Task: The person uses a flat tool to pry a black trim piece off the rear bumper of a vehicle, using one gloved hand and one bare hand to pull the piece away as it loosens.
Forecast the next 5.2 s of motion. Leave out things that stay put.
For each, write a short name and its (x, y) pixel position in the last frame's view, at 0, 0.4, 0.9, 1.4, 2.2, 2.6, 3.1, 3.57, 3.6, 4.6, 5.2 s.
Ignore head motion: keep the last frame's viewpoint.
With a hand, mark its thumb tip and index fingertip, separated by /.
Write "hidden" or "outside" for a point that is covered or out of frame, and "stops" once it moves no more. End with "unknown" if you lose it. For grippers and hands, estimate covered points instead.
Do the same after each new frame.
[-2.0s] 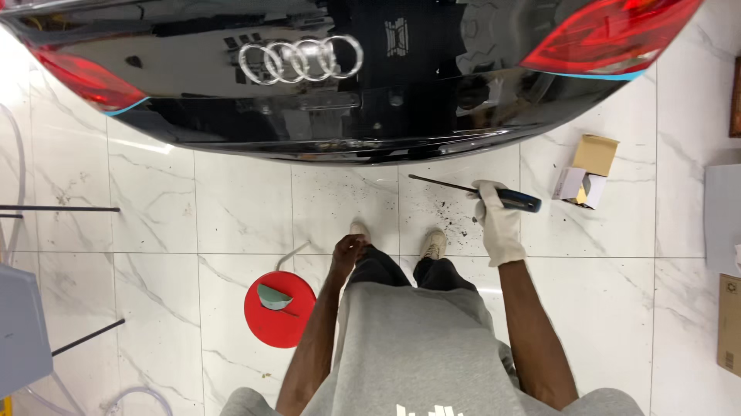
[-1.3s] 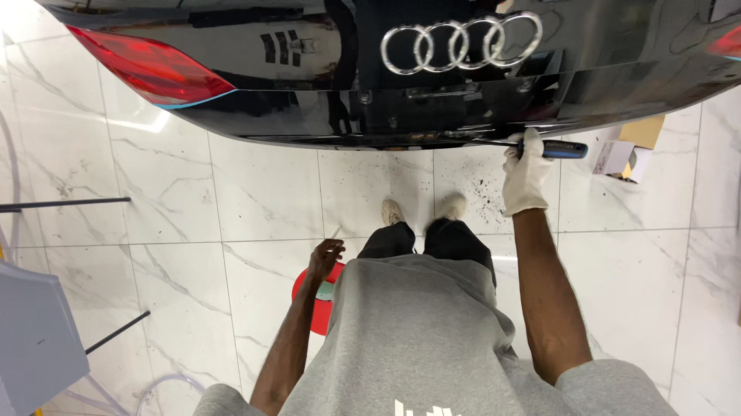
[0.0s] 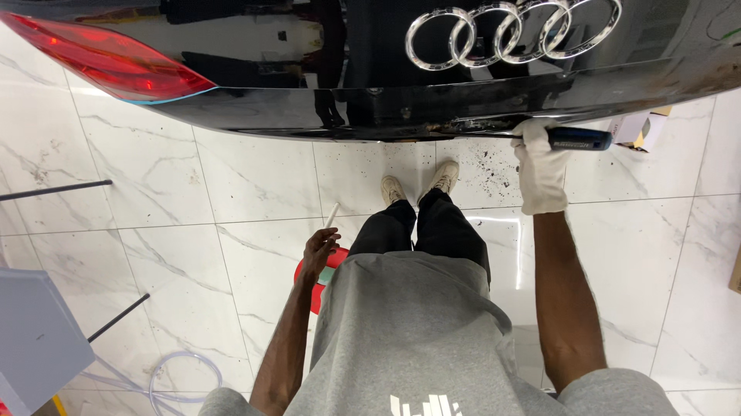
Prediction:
long screwdriver with blue and black handle: (533, 138) (546, 133) (529, 136) (535, 123) (508, 130) (484, 178) (424, 222) (398, 182) (397, 180) (388, 170) (387, 171)
left hand: (334, 237)/(336, 229) (334, 239)/(337, 230) (334, 236)/(337, 229) (335, 235)/(337, 230) (335, 246)/(337, 239) (383, 216)/(392, 211) (430, 248)/(417, 225) (387, 218)/(380, 218) (387, 217)/(376, 211) (374, 200)/(363, 194) (375, 198)/(364, 191)
right hand: (525, 129)/(520, 135) (535, 119)/(531, 129) (521, 125)/(518, 132) (520, 111)/(514, 120) (516, 120)/(499, 123) (520, 163)/(508, 148) (425, 241)/(422, 219) (413, 149)/(402, 171) (413, 146)/(404, 170) (406, 135)/(393, 159) (405, 137)/(394, 163)

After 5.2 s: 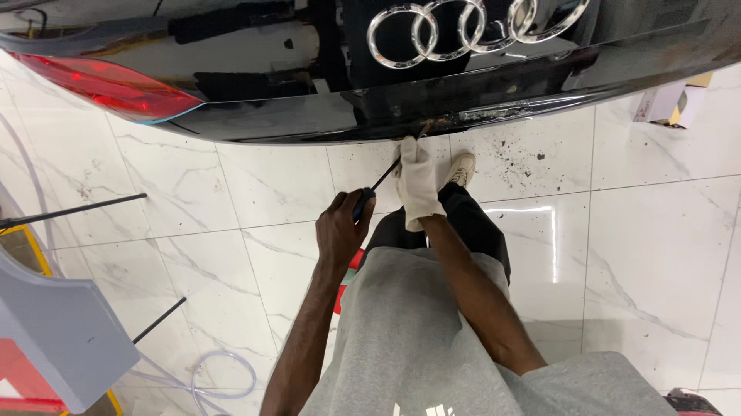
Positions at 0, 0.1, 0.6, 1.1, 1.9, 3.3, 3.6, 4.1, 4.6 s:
long screwdriver with blue and black handle: (387, 172) (396, 166) (388, 164) (390, 154) (383, 150) (389, 149) (384, 149) (386, 149) (375, 153)
left hand: (374, 201)/(365, 194) (379, 194)/(371, 188) (371, 186)/(361, 176) (371, 171)/(365, 164) (365, 169)/(361, 160) (369, 169)/(362, 163) (367, 167)/(363, 162) (368, 168)/(362, 157) (361, 172)/(356, 167)
right hand: (404, 137)/(395, 164) (418, 133)/(407, 146) (416, 130)/(398, 149) (423, 128)/(403, 142) (419, 128)/(397, 140) (422, 128)/(398, 142) (422, 128)/(399, 140) (423, 126)/(400, 138) (411, 128)/(392, 143)

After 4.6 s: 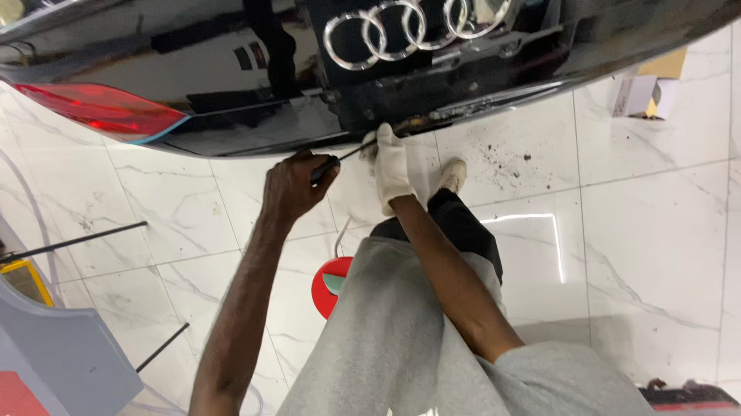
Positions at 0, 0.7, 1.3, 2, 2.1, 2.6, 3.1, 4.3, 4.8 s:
long screwdriver with blue and black handle: (352, 153) (372, 146) (372, 153) (405, 163) (426, 169) (493, 171) (529, 140) (509, 142) (515, 119)
left hand: (339, 170)/(335, 166) (355, 164)/(350, 164) (353, 166)/(347, 174) (398, 178)/(394, 191) (418, 187)/(419, 214) (459, 168)/(467, 159) (483, 129)/(500, 126) (546, 145)/(545, 127) (567, 107)/(575, 99)
right hand: (385, 126)/(369, 142) (407, 122)/(385, 135) (402, 124)/(381, 139) (440, 124)/(419, 141) (440, 136)/(423, 155) (464, 156)/(489, 168) (537, 148)/(544, 148) (513, 156)/(517, 141) (481, 140)/(479, 133)

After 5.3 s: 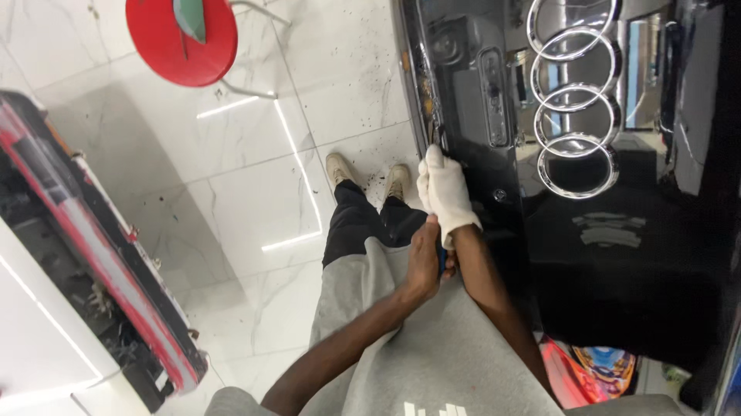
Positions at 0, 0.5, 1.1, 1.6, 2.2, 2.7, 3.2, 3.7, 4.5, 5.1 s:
long screwdriver with blue and black handle: (439, 199) (438, 200) (442, 202) (440, 198) (439, 198) (432, 192) (434, 198) (432, 192) (429, 187) (416, 188)
left hand: (434, 215)/(450, 239) (436, 215)/(451, 242) (438, 214)/(453, 240) (437, 212)/(451, 237) (434, 215)/(451, 235) (425, 209)/(440, 235) (427, 214)/(440, 239) (428, 214)/(440, 236) (423, 207)/(437, 229) (418, 219)/(414, 217)
right hand: (429, 146)/(420, 173) (434, 147)/(424, 170) (433, 144)/(427, 167) (434, 140)/(430, 165) (435, 142)/(429, 163) (427, 136)/(419, 158) (434, 142)/(426, 163) (433, 137)/(423, 160) (429, 131)/(416, 153) (424, 136)/(409, 153)

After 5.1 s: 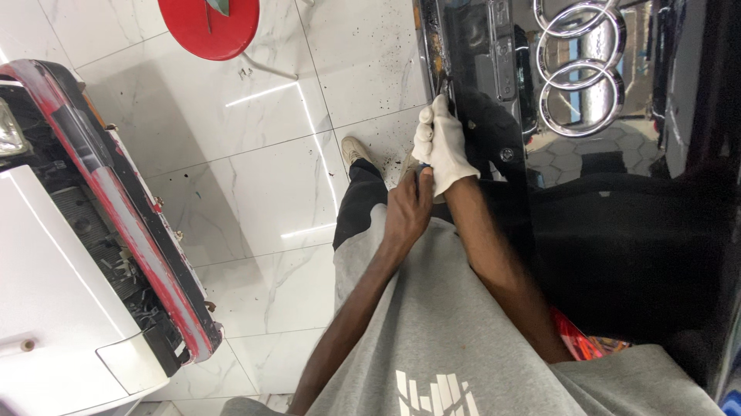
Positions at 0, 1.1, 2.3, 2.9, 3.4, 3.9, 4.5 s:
long screwdriver with blue and black handle: (431, 150) (429, 142) (360, 16) outside outside outside outside
left hand: (430, 178)/(426, 176) (422, 162)/(427, 187) outside outside outside outside outside
right hand: (442, 100)/(426, 117) (430, 85)/(420, 110) (405, 91)/(388, 73) (430, 52)/(416, 18) (432, 49)/(405, 26) (435, 50)/(407, 28) (445, 57)/(413, 35)

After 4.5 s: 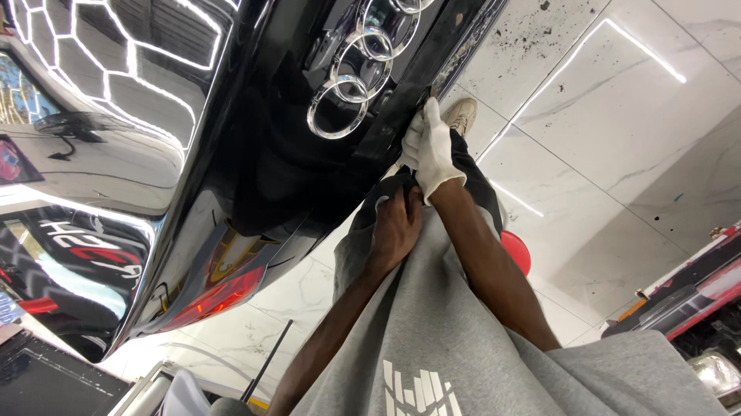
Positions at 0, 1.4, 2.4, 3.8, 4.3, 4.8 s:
long screwdriver with blue and black handle: (413, 157) (412, 148) (409, 153) (407, 155) (410, 164) (379, 202)
left hand: (416, 198)/(414, 188) (413, 183)/(408, 177) (405, 193)/(407, 179) (406, 191)/(400, 188) (406, 193)/(399, 194) (372, 235)/(369, 249)
right hand: (429, 95)/(435, 132) (437, 82)/(423, 116) (431, 93)/(425, 133) (433, 92)/(428, 130) (449, 105)/(422, 133) (510, 63)/(496, 86)

